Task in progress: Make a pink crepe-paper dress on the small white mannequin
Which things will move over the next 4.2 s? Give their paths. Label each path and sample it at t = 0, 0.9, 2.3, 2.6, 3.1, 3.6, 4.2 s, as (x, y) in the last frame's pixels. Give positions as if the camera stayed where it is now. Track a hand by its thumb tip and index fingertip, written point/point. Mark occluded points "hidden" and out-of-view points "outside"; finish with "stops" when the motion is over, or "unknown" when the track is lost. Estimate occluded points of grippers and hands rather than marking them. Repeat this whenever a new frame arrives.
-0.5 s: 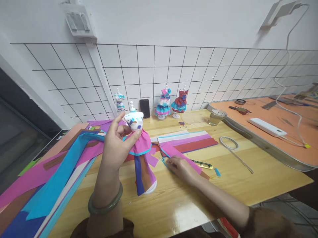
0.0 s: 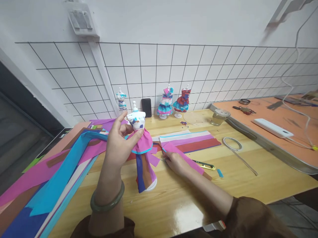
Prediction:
small white mannequin with pink skirt: (142, 142) (142, 142) (153, 146) stops
thin blue paper strip: hidden hidden (200, 173) (200, 173) (222, 173) (224, 165) (215, 163)
small blue paper scrap: (220, 173) (220, 173) (216, 173) (215, 174) (238, 174) (234, 168) (220, 166)
left hand: (144, 131)/(128, 112) (144, 130)/(128, 112) (157, 134)/(141, 114) stops

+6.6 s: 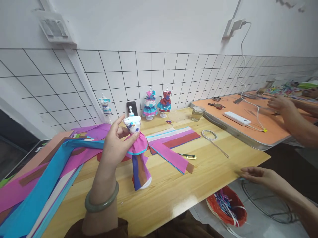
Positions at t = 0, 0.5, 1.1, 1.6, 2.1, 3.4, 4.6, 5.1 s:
small white mannequin with pink skirt: (137, 145) (139, 145) (147, 145) (147, 146) (147, 146) (152, 147) (160, 147) (161, 144)
pink crepe sheet with blue trim: (169, 156) (169, 156) (169, 156) (169, 156) hidden (177, 153) (200, 159) (184, 159)
left hand: (139, 133)/(126, 115) (141, 133)/(129, 116) (148, 137)/(145, 128) (151, 142)/(148, 130) (150, 142)/(149, 131) (154, 143)/(154, 133) (162, 147)/(157, 127) (162, 150)/(160, 136)

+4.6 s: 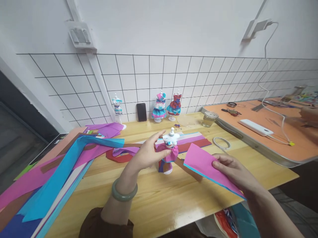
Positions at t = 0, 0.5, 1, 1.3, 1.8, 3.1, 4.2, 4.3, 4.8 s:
pink crepe sheet with blue trim: (211, 169) (195, 166) (191, 183) (196, 176) (199, 184) stops
left hand: (170, 151)/(167, 131) (171, 154)/(170, 140) (171, 147)/(170, 145) (173, 145)/(170, 144) (170, 143)/(169, 145) (170, 142)/(167, 145) (166, 143)/(163, 143) (171, 145)/(167, 146) (168, 144)/(168, 149)
right hand: (210, 163)/(209, 166) (191, 164)/(190, 165) (185, 181)/(189, 183) (191, 170)/(192, 171) (178, 138)/(171, 130) (176, 139)/(172, 134) (179, 138)/(175, 134) stops

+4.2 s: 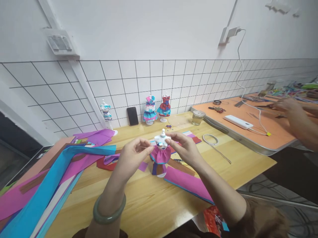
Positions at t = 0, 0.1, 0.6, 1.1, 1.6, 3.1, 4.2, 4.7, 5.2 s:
left hand: (154, 146)/(151, 146) (159, 148)/(156, 149) (157, 146)/(157, 151) (154, 146)/(153, 151) (154, 144)/(153, 151) (152, 145)/(153, 152) (149, 142)/(149, 151) (154, 150)/(151, 148) (151, 145)/(155, 143)

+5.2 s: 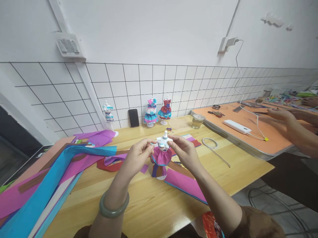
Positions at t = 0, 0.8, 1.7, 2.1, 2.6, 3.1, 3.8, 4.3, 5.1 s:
small white mannequin with pink skirt: (161, 156) (163, 155) (161, 157) (161, 157) (161, 157) (161, 157) (161, 157) (161, 157) (169, 155)
pink crepe sheet with blue trim: (187, 184) (187, 184) (187, 184) (187, 184) (187, 184) (187, 184) (192, 193) (199, 204) (213, 175)
left hand: (154, 146)/(157, 144) (153, 144)/(152, 139) (151, 141)/(151, 134) (164, 153)/(165, 139) (146, 137)/(150, 137) (140, 134)/(143, 139) (149, 138)/(146, 134) (151, 139)/(148, 135) (171, 150)/(157, 129)
right hand: (169, 142)/(166, 137) (170, 142)/(166, 136) (174, 150)/(175, 140) (169, 163)/(165, 162) unknown

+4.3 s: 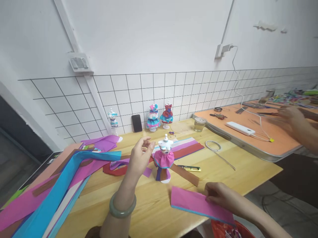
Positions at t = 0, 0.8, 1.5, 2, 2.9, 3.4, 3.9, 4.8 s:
small white mannequin with pink skirt: (164, 159) (169, 157) (155, 151) (109, 177) (107, 173) (128, 157) stops
pink crepe sheet with blue trim: (201, 204) (213, 175) (210, 166) (210, 163) (210, 163) (210, 163) (208, 166) (208, 165)
narrow purple-pink crepe strip: (121, 163) (121, 163) (121, 163) (121, 163) (130, 149) (143, 150) stops
left hand: (154, 143)/(151, 139) (172, 152)/(159, 134) (152, 140)/(138, 129) (107, 163)/(85, 150) (108, 165)/(92, 152) (132, 149)/(117, 138) (133, 151)/(115, 138) (94, 182)/(104, 190)
right hand: (210, 199)/(212, 201) (212, 174)/(207, 174) (219, 163)/(216, 161) (159, 171)/(154, 171) (137, 158)/(137, 153) unknown

